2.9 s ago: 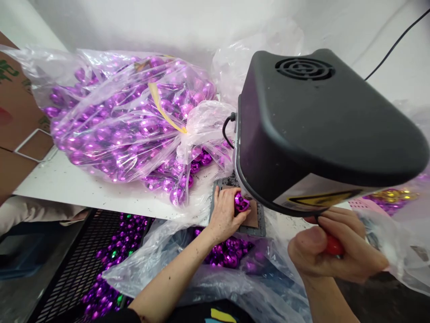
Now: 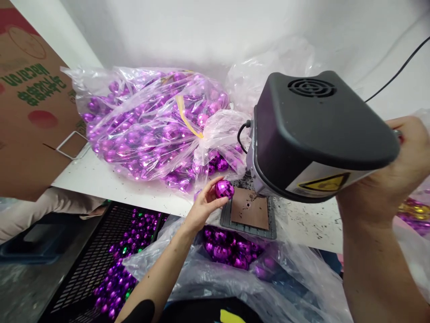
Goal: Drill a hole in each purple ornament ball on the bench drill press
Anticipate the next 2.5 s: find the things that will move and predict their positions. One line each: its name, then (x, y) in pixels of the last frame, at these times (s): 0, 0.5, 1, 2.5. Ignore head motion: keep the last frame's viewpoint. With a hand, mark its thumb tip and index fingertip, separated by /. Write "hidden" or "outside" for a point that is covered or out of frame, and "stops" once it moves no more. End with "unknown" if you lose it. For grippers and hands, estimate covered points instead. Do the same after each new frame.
purple ornament ball: (224, 189) (228, 199) hidden hidden
purple ornament ball: (200, 196) (200, 196) (200, 196) (245, 199)
left hand: (228, 198)/(222, 177) (229, 200)/(229, 186) (155, 209)/(152, 198) (247, 204)/(246, 192)

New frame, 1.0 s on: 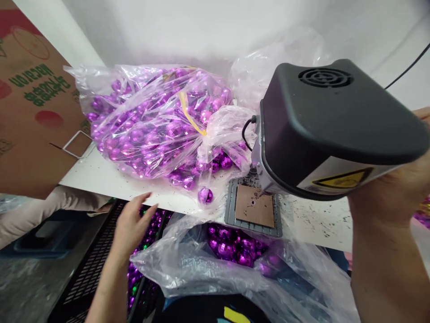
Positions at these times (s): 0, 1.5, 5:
purple ornament ball: (206, 196) (250, 197) hidden
left hand: (160, 206)/(156, 195) (253, 201)/(251, 190) (235, 184)/(241, 179)

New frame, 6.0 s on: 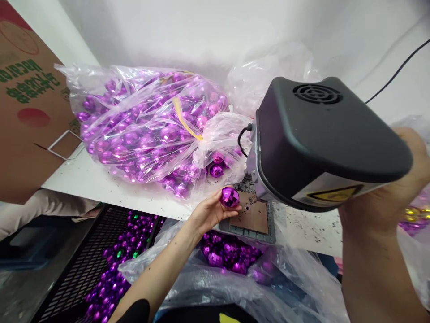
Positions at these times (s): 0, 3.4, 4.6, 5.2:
drill press lever with red handle: hidden (373, 242) (403, 144) (395, 150)
purple ornament ball: (230, 198) (253, 206) hidden hidden
purple ornament ball: (216, 170) (216, 170) (232, 194) (251, 207)
left hand: (224, 191)/(232, 189) (258, 214)/(257, 199) (234, 200)/(230, 184) (253, 214)/(251, 197)
right hand: (370, 135)/(352, 148) (346, 211)/(335, 202) (366, 128)/(354, 147) (356, 132)/(351, 148)

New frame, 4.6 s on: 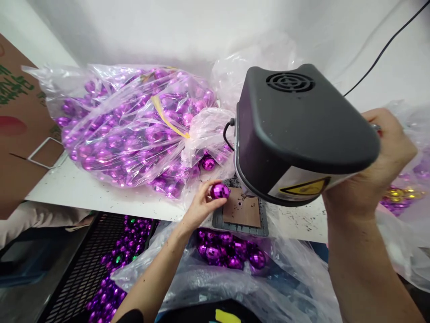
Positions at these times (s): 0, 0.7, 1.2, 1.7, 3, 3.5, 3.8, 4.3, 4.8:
drill press lever with red handle: (376, 131) (368, 137) (379, 147) hidden (386, 159) (380, 140) (376, 128) (373, 134) (375, 135)
purple ornament ball: (220, 192) (239, 203) (243, 203) (243, 203) (242, 203) hidden hidden hidden hidden
purple ornament ball: (208, 163) (208, 163) (208, 163) (208, 163) (208, 163) (208, 163) (211, 162) (229, 198) (240, 200)
left hand: (224, 197)/(220, 182) (245, 210)/(242, 193) (249, 209)/(248, 196) (249, 213)/(246, 194) (248, 210)/(245, 195) (225, 204)/(221, 183) (218, 167)/(214, 160) (234, 197)/(232, 191) (243, 208)/(242, 193)
right hand: (340, 117)/(332, 137) (331, 121)/(329, 137) (345, 132)/(331, 139) unknown

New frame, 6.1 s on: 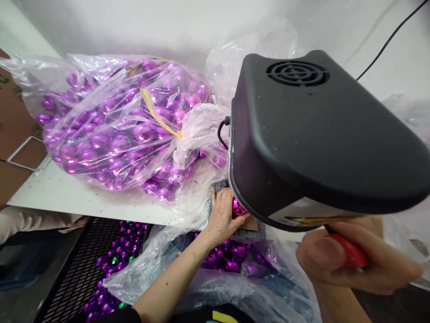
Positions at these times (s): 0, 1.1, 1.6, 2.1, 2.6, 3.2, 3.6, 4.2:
drill press lever with red handle: (349, 250) hidden hidden hidden (398, 134) (400, 139) (407, 212) (342, 252)
purple ornament ball: (240, 206) (241, 205) (222, 247) hidden hidden hidden hidden hidden
purple ornament ball: (218, 161) (218, 161) (218, 161) (222, 177) (226, 198) (240, 207) stops
left hand: (247, 213)/(243, 197) (247, 214)/(243, 195) (234, 255)/(228, 221) unknown

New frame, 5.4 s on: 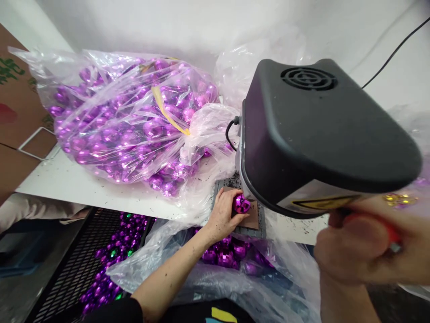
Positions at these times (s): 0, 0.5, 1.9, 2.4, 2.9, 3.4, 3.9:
drill press lever with red handle: (380, 229) (379, 146) (374, 145) (374, 147) (381, 145) (386, 143) (386, 144)
large yellow-tied bag of purple balls: (136, 122) (136, 122) (125, 129) stops
purple ornament ball: hidden hidden hidden hidden (188, 183) (213, 187) (225, 199)
left hand: (247, 211)/(244, 195) (222, 269)/(229, 231) (148, 64)/(158, 80) (161, 113)/(161, 107) (191, 178)/(194, 169) (220, 193)/(217, 178) (227, 197)/(224, 187)
right hand: (332, 211)/(323, 197) (338, 135)/(338, 144) (345, 126)/(334, 140) (344, 129)/(336, 142) (336, 132)/(338, 141) (347, 124)/(340, 139) (343, 125)/(342, 141)

